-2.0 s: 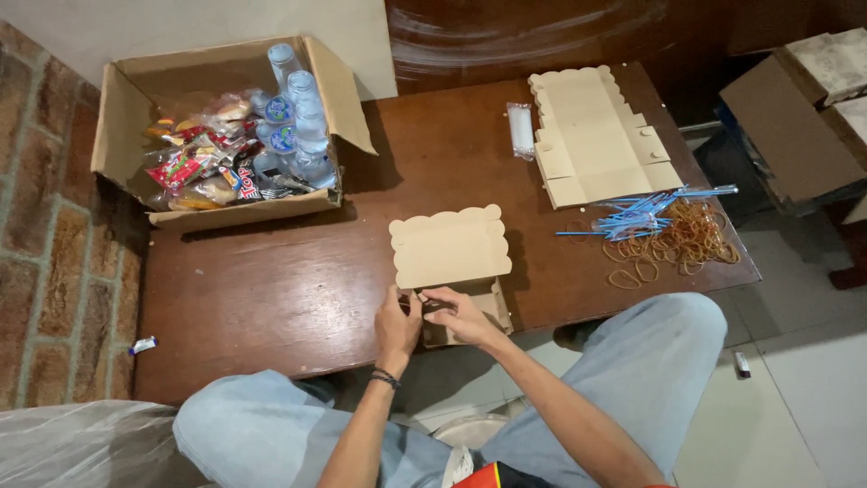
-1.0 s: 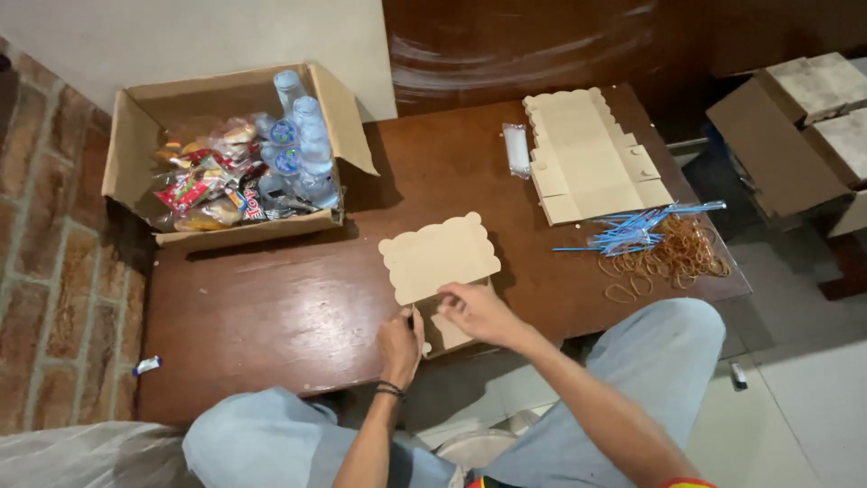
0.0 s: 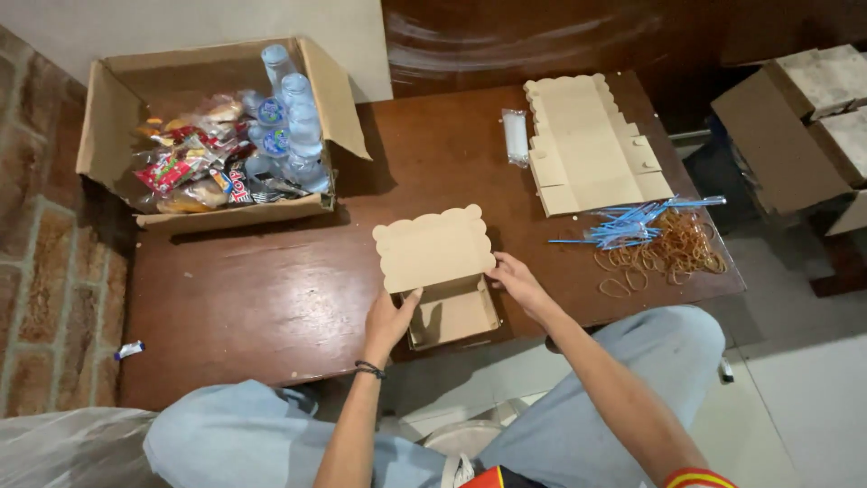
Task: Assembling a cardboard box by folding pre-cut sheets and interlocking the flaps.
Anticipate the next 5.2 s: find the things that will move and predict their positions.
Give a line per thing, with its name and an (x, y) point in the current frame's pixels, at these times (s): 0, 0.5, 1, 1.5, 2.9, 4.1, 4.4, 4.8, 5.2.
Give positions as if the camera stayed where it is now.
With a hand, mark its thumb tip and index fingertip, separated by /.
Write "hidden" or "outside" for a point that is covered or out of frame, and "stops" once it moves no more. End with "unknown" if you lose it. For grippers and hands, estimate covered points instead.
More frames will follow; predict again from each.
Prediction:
folded cardboard box with scalloped lid: (440, 277) (438, 285) (442, 302) (443, 306) (472, 291) (445, 304) (441, 304) (447, 301) (453, 295)
left hand: (426, 281)/(400, 276) (388, 275)/(374, 259) (387, 287)/(394, 285) (384, 293)/(396, 274) (433, 313)/(444, 304) (387, 296)/(400, 289) (387, 294)/(399, 287) (387, 297)/(398, 283) (395, 296)/(401, 283)
right hand: (485, 270)/(490, 254) (479, 259)/(478, 246) (486, 267)/(471, 253) (484, 274)/(471, 267) (442, 310)/(443, 302) (469, 280)/(473, 278) (480, 281)/(482, 281) (483, 271)/(487, 254) (435, 305)/(433, 305)

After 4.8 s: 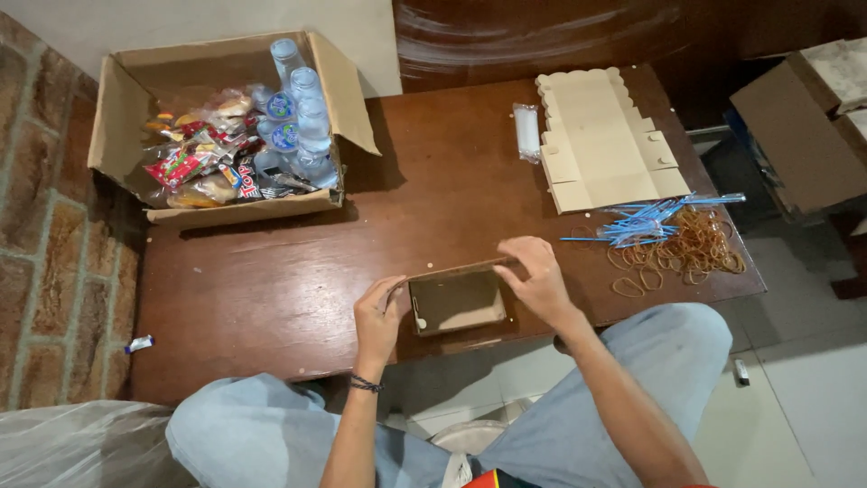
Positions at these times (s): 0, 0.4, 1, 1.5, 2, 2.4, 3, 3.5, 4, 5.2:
folded cardboard box with scalloped lid: (458, 297) (464, 291) (478, 284) (480, 283) (478, 274) (472, 267) (473, 266) stops
left hand: (397, 293)/(408, 278) (405, 291)/(411, 278) (415, 301)/(426, 288) (421, 305)/(429, 289) (413, 303)/(423, 288) (422, 304)/(425, 293) (427, 299)/(434, 291) stops
right hand: (494, 267)/(499, 250) (445, 301)/(443, 301) (425, 303)/(433, 277) (426, 310)/(429, 295) (431, 303)/(432, 296) (443, 297)/(445, 300) (445, 294)/(440, 295) (441, 295)/(437, 298) (443, 297)/(443, 300) (442, 297)/(445, 297)

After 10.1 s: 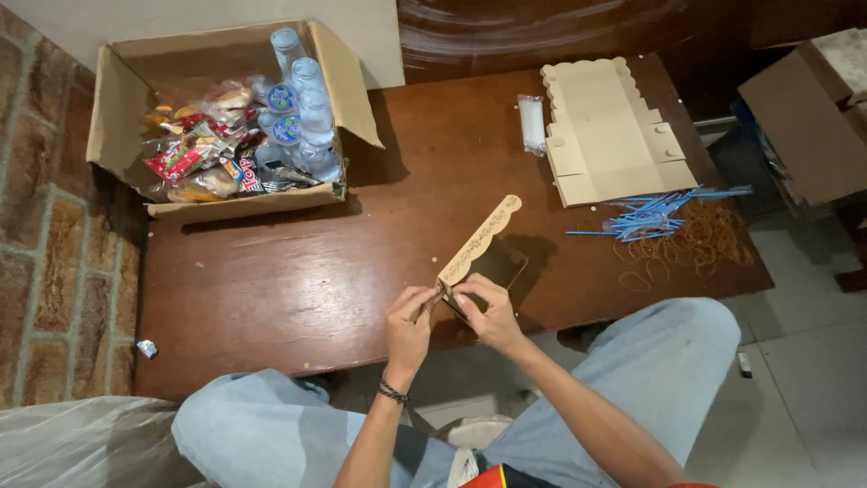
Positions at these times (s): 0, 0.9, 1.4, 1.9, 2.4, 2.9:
folded cardboard box with scalloped lid: (485, 259) (485, 265) (481, 261) (469, 291) (444, 297) (440, 304)
left hand: (433, 299)/(444, 290) (440, 301)/(448, 291) (447, 299)/(433, 273) (412, 294)/(408, 268) (384, 288)/(376, 268) (378, 285)/(383, 279)
right hand: (454, 294)/(450, 295) (450, 294)/(451, 293) (448, 296)/(446, 298) (493, 269)/(525, 244) (491, 280)/(490, 273) (496, 287)/(475, 269)

